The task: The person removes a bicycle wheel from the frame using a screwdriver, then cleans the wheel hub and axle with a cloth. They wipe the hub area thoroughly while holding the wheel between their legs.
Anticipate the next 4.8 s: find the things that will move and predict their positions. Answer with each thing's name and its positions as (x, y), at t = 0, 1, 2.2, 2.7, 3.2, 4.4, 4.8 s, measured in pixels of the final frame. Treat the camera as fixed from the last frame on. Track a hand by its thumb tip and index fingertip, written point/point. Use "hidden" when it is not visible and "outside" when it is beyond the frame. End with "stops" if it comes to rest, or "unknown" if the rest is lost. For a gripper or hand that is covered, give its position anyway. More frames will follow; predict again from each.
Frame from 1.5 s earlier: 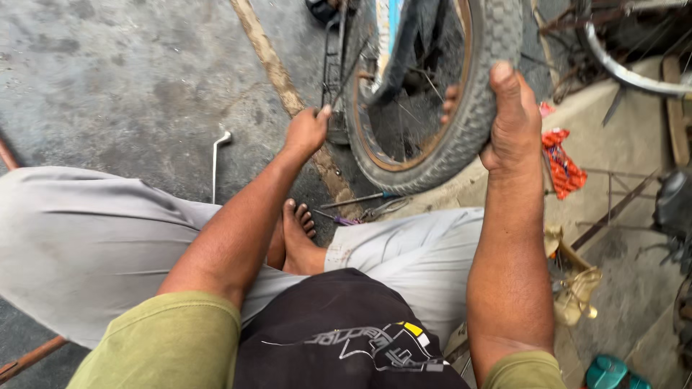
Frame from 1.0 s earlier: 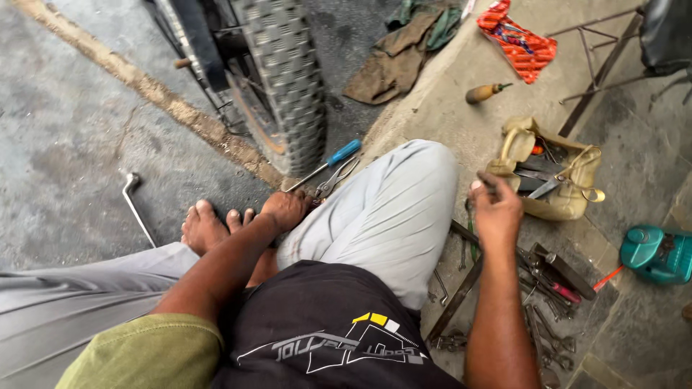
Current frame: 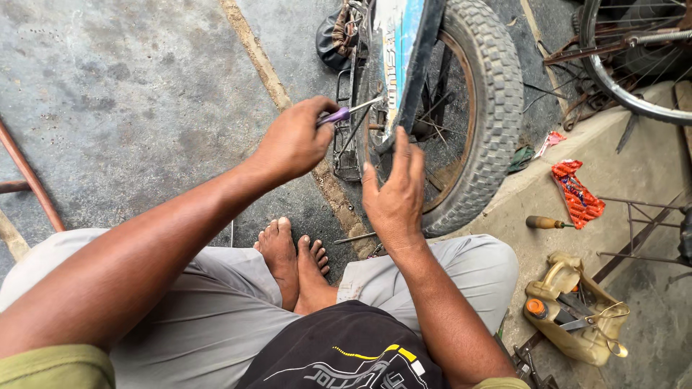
purple-handled screwdriver: (346, 111) (327, 83) (334, 79) (335, 74) stops
blue and white bicycle frame: (400, 59) (396, 58) (391, 55) (389, 42) (391, 40) stops
left hand: (327, 123)/(334, 110) (314, 95)/(325, 86) (335, 86)/(309, 81) (335, 82)/(314, 78) (334, 79)/(313, 76) (336, 77)/(314, 79) (336, 73)/(316, 71)
right hand: (368, 168)/(403, 126) (367, 125)/(408, 87) (371, 121)/(412, 81) (370, 118)/(412, 77) (371, 116)/(414, 75) (378, 116)/(416, 74) (378, 117)/(417, 76)

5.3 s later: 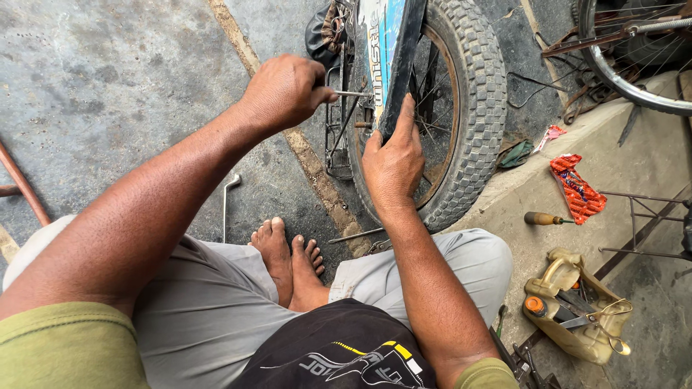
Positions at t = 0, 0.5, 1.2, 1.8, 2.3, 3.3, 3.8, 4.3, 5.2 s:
purple-handled screwdriver: (335, 93) (333, 95) (339, 95) (323, 103) (317, 104) (351, 68) (346, 70) (345, 28) (259, 106)
blue and white bicycle frame: (389, 56) (392, 55) (395, 35) (400, 29) (399, 29) (380, 53) stops
left hand: (336, 96)/(313, 95) (335, 104)/(318, 98) (342, 103)/(330, 94) (328, 107)/(305, 120) (313, 110)/(300, 118) (353, 88)/(349, 80) (361, 95)/(354, 88) (367, 47)/(358, 45) (268, 121)/(263, 118)
right hand: (375, 135)/(414, 94) (376, 137)/(419, 96) (377, 104)/(384, 103) (374, 99)/(379, 100) (374, 98)/(376, 99) (329, 238)/(331, 222) (321, 244)/(323, 229) (318, 247)/(320, 229) (313, 260)/(311, 241)

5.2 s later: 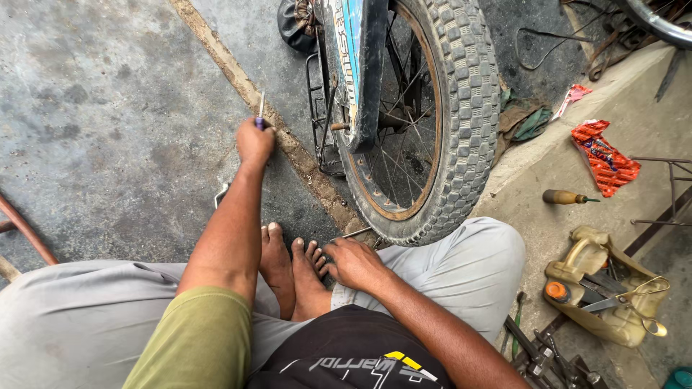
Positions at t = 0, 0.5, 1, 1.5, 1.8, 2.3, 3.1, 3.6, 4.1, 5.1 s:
small bicycle wheel with knobby tire: (416, 117) (416, 117) (444, 124) (450, 116) (450, 125) (440, 126) (440, 126) (440, 126) (440, 126) (439, 150)
purple-handled screwdriver: (261, 116) (225, 124) stops
blue and white bicycle frame: (355, 63) (355, 63) (373, 30) (368, 26) (371, 31) (369, 26) outside outside outside outside
left hand: (272, 129)/(267, 126) (328, 137)/(318, 78) (364, 145)/(341, 101) (351, 136)/(338, 103) (354, 137)/(341, 107) (350, 142)/(336, 110) (329, 139)/(324, 130) (331, 134)/(325, 128) (349, 134)/(347, 134) (352, 122)/(342, 114)
right hand: (331, 268)/(328, 249) (380, 260)/(385, 245) (426, 189)/(526, 154) (442, 181)/(522, 136) (437, 198)/(514, 159) (488, 152)/(486, 138) (395, 115)/(405, 93) (403, 106)/(405, 100) (452, 107)/(414, 120) (448, 173)/(445, 137)

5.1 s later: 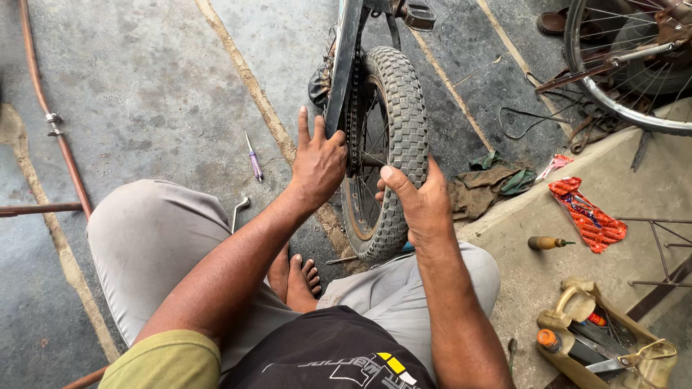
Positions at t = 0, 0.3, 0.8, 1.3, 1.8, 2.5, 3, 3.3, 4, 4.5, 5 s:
small bicycle wheel with knobby tire: (385, 155) (388, 149) (396, 139) (396, 141) (397, 144) (390, 146) (387, 153) (389, 151) (440, 132) (436, 126) (422, 126)
blue and white bicycle frame: (344, 56) (341, 57) (346, 60) (344, 73) (343, 74) (344, 78) (346, 79) (344, 80) (338, 78) (355, 54) (355, 54)
left hand: (341, 151)/(336, 147) (344, 157)/(334, 150) (336, 156)/(343, 133) (336, 162)/(313, 114) (338, 154)/(323, 133) (343, 154)/(332, 141) (351, 153)/(336, 142) (351, 157)/(334, 143) (343, 148)/(330, 135) (363, 141)/(356, 123) (386, 107)/(387, 95)
right hand: (387, 167)/(395, 151) (400, 149)/(407, 140) (409, 103)/(419, 93) (406, 113)/(415, 103) (407, 121)/(418, 110) (397, 133)/(408, 120) (395, 152)/(409, 138) (398, 154)/(411, 142) (484, 150)/(494, 105) (475, 126)/(478, 104) (452, 119)/(459, 106)

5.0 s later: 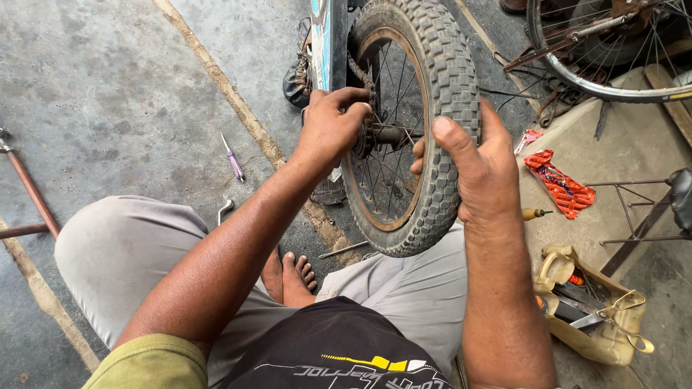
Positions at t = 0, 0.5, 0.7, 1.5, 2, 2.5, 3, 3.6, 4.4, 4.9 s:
small bicycle wheel with knobby tire: (409, 130) (411, 112) (413, 109) (437, 131) (580, 137) (356, 133) (178, 129) (157, 143) (156, 139) (168, 133)
blue and white bicycle frame: (328, 49) (328, 49) (328, 49) (333, 57) (338, 55) (356, 67) (356, 67) (365, 94) (434, 81) (429, 91)
left hand: (365, 107)/(364, 94) (372, 130)/(356, 134) (357, 142)/(346, 143) (351, 137)/(337, 146) (359, 154)/(345, 155) (279, 103)/(284, 110) (184, 113)/(116, 88) (121, 133)/(55, 77) (103, 126)/(46, 69) (125, 106)/(103, 91)
right hand: (441, 123)/(444, 105) (443, 34)/(437, 31) (445, 23)/(435, 18) (498, 83)/(485, 75) outside/(673, 167) unknown

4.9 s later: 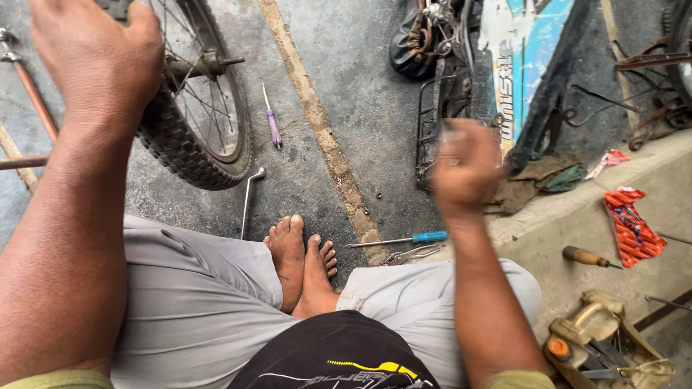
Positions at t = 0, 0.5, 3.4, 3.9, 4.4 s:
purple-handled screwdriver: (271, 117) (271, 117) (271, 117) (271, 117) (263, 148)
left hand: (128, 23)/outside (143, 20)/(128, 24) unknown
right hand: (450, 141)/(450, 134) (331, 135)/(326, 131) (346, 220)/(348, 210) (321, 183)/(321, 168) (293, 168)/(288, 165)

